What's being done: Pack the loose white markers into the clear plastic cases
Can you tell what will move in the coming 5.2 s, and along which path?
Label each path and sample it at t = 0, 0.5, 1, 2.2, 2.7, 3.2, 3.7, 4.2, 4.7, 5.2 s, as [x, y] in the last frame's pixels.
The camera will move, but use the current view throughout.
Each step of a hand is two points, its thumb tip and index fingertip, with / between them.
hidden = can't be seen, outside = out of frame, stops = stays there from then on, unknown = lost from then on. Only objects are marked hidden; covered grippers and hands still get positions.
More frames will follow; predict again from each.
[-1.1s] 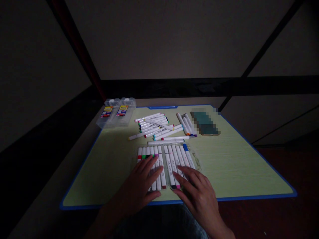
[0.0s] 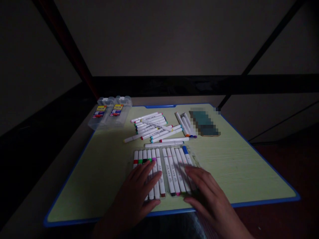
flat clear marker case with cartoon label: [163, 173] [164, 172] [164, 172] [165, 172] [168, 172] [168, 171] [167, 172] [168, 174] [180, 173] [183, 170]
left hand: [154, 197]/[161, 174] [154, 196]/[162, 175] [155, 196]/[162, 174] [153, 196]/[162, 174] [156, 196]/[163, 173] [129, 182]/[126, 167] [128, 180]/[124, 167] [146, 189]/[130, 158] [170, 185]/[176, 161] [187, 186]/[209, 163]
right hand: [186, 198]/[184, 173] [196, 154]/[187, 146] [196, 155]/[185, 146] [195, 157]/[183, 150] [198, 156]/[189, 149] [201, 156]/[192, 148] [201, 157]/[192, 149] [199, 157]/[192, 150] [200, 154]/[195, 146] [201, 152]/[197, 145]

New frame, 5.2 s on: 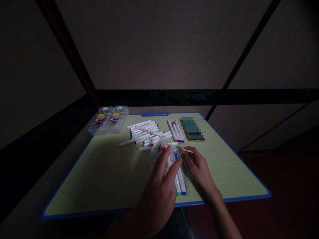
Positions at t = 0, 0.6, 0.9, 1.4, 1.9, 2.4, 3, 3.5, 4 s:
left hand: [167, 180]/[184, 160] [188, 185]/[197, 172] [196, 188]/[196, 177] [196, 191]/[196, 172] [191, 199]/[181, 167] [190, 197]/[182, 167] [190, 197]/[182, 167] [191, 199]/[184, 169] [177, 188]/[184, 170]
right hand: [186, 155]/[183, 149] [190, 149]/[189, 149] [190, 149]/[189, 149] [188, 151]/[189, 148] [184, 155]/[187, 150] [183, 156]/[184, 151] [183, 163]/[182, 152] [185, 164]/[186, 152] [186, 158]/[188, 150]

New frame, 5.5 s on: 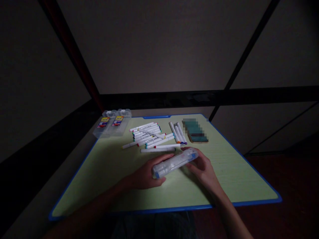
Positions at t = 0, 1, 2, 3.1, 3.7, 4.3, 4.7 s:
flat clear marker case with cartoon label: [175, 163] [169, 155] stops
left hand: [164, 180]/[173, 155] [157, 158]/[154, 143] [156, 160]/[155, 147] stops
right hand: [185, 163]/[185, 151] [184, 161]/[190, 143] [184, 163]/[187, 148] stops

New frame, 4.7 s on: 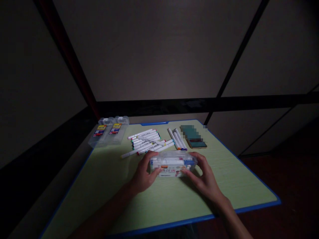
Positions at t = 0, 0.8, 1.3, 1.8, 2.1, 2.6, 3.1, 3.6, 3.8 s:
left hand: [158, 168]/[157, 155] [159, 168]/[158, 156] [159, 168]/[157, 156] [159, 167]/[158, 155] [159, 167]/[157, 154] [162, 166]/[157, 152] [156, 156]/[152, 148] [157, 157]/[153, 149] [159, 158]/[152, 148]

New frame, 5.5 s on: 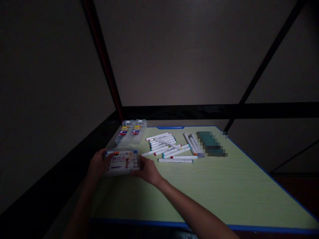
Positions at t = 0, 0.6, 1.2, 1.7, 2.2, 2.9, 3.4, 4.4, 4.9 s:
flat clear marker case with cartoon label: [122, 163] [122, 160] [123, 160] [121, 159] [121, 158] [121, 158] [117, 159] stops
right hand: [131, 176]/[133, 162] [133, 175]/[136, 158] [134, 172]/[137, 161] [136, 170]/[136, 162] [137, 170]/[135, 163] [138, 170]/[133, 163] [135, 174]/[131, 163] [135, 173]/[132, 170] [134, 174]/[132, 170]

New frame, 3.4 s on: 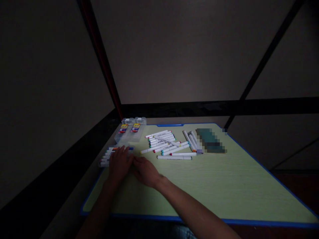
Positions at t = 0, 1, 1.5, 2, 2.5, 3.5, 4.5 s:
tall clear plastic case with yellow label: [136, 130] [136, 129] [136, 129] [137, 130] [142, 126] [157, 115] [186, 133]
left hand: [131, 155]/[128, 148] [142, 128]/[137, 122] [144, 131]/[138, 123] [143, 134]/[139, 125] unknown
right hand: [135, 171]/[130, 160] [134, 170]/[132, 167] [134, 171]/[131, 167] [136, 171]/[131, 168] [135, 172]/[131, 167] [159, 133]/[160, 129] [187, 141]/[187, 134]

